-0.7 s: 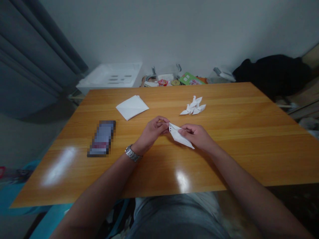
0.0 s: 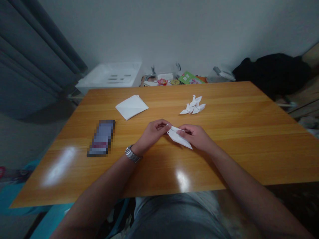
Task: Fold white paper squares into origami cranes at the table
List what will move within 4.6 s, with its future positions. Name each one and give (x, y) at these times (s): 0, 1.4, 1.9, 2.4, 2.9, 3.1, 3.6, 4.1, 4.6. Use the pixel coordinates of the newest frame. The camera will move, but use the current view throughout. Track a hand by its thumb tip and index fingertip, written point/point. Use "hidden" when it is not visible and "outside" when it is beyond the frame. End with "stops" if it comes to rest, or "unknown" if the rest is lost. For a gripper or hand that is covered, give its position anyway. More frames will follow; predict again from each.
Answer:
folded white paper: (178, 137) (177, 140) (178, 138) (178, 141) (180, 142) (181, 143) (178, 140) (177, 140) (177, 137)
left hand: (172, 127)/(172, 128) (172, 129)/(171, 131) (165, 120)/(166, 124) (172, 132)/(172, 133) (173, 133)/(173, 134) (176, 134)/(174, 134) (171, 132)/(171, 132) stops

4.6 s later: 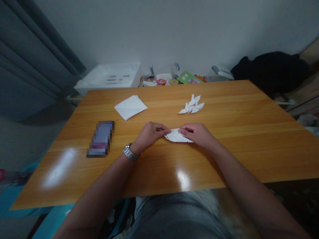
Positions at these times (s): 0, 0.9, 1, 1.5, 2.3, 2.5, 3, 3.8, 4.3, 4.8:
folded white paper: (176, 136) (178, 134) (178, 134) (176, 139) (173, 141) (173, 142) (172, 132) (175, 131) stops
left hand: (171, 131)/(170, 133) (166, 128)/(171, 124) (166, 125)/(170, 123) (171, 133)/(171, 134) (173, 135)/(173, 135) (173, 135)/(172, 135) (168, 129)/(166, 129) (175, 132)/(172, 128) (174, 132)/(174, 130) (171, 130)/(174, 127)
right hand: (180, 131)/(180, 135) (183, 128)/(182, 132) (182, 129)/(182, 132) (178, 133)/(178, 137) (181, 134)/(181, 139) (182, 135)/(180, 138) (184, 124)/(181, 129) (179, 128)/(176, 126) (177, 131)/(175, 131) (178, 129)/(175, 127)

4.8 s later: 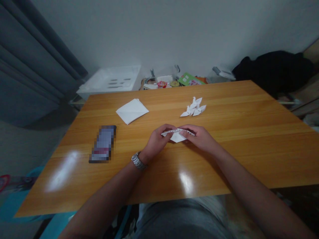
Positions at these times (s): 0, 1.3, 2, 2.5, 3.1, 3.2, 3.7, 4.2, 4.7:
left hand: (173, 133)/(176, 130) (175, 132)/(176, 130) (176, 132)/(176, 132) (176, 131)/(173, 133) (178, 135)/(176, 136) stops
right hand: (181, 133)/(177, 130) (184, 130)/(180, 128) (181, 134)/(178, 132) (182, 132)/(181, 131) (183, 130)/(182, 130) (183, 130)/(182, 131) (186, 125)/(181, 127) (184, 128)/(183, 131) (183, 128)/(183, 129)

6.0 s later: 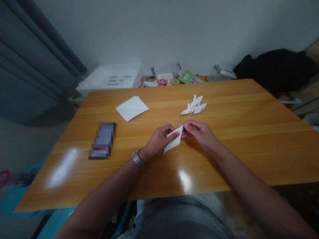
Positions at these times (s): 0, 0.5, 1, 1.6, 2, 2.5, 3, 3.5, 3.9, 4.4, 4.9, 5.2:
folded white paper: (174, 139) (174, 139) (174, 141) (174, 140) (176, 135) (177, 136) (178, 138) (176, 138) (177, 134) (178, 134) stops
right hand: (184, 126)/(181, 129) (183, 125)/(182, 131) (181, 129)/(182, 132) (181, 130)/(182, 134) (182, 127)/(184, 130) (181, 130)/(182, 131) (180, 131)/(180, 133) (181, 130)/(181, 137) (183, 127)/(183, 135) (184, 127)/(181, 130) stops

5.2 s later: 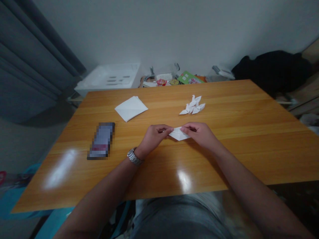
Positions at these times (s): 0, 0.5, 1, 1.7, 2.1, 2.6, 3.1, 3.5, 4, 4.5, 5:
folded white paper: (179, 133) (179, 132) (180, 129) (180, 139) (180, 137) (179, 139) (179, 141) (176, 139) (177, 138) (175, 135) (174, 137)
left hand: (174, 129)/(174, 133) (171, 126)/(173, 122) (172, 127)/(172, 126) (170, 126)/(172, 125) (171, 126)/(172, 124) (171, 126)/(170, 126) (171, 127)/(172, 126) (169, 125)/(170, 124) (170, 125)/(170, 124) (174, 126)/(170, 127) (173, 125)/(170, 127)
right hand: (181, 129)/(180, 132) (182, 128)/(181, 130) (183, 125)/(182, 127) (176, 133)/(177, 139) (177, 133)/(177, 138) (176, 133)/(175, 139) (176, 135)/(176, 141) (175, 136)/(173, 141) (175, 136)/(174, 142) stops

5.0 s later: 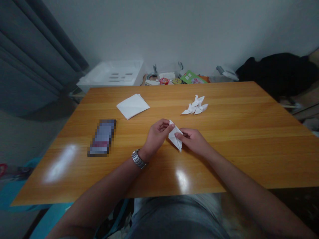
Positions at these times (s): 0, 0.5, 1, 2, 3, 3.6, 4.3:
folded white paper: (175, 136) (171, 142) (173, 134) (173, 131) (173, 137) stops
left hand: (175, 125)/(172, 126) (180, 133)/(178, 126) (178, 135)/(176, 128) (179, 135)/(178, 128) (176, 137)/(174, 137) (175, 135)/(174, 136) (175, 137)/(174, 134)
right hand: (174, 134)/(176, 140) (180, 129)/(180, 130) (183, 127)/(183, 125) (185, 126)/(185, 126) (180, 136)/(180, 137) (181, 134)/(181, 136) (182, 140)/(179, 139)

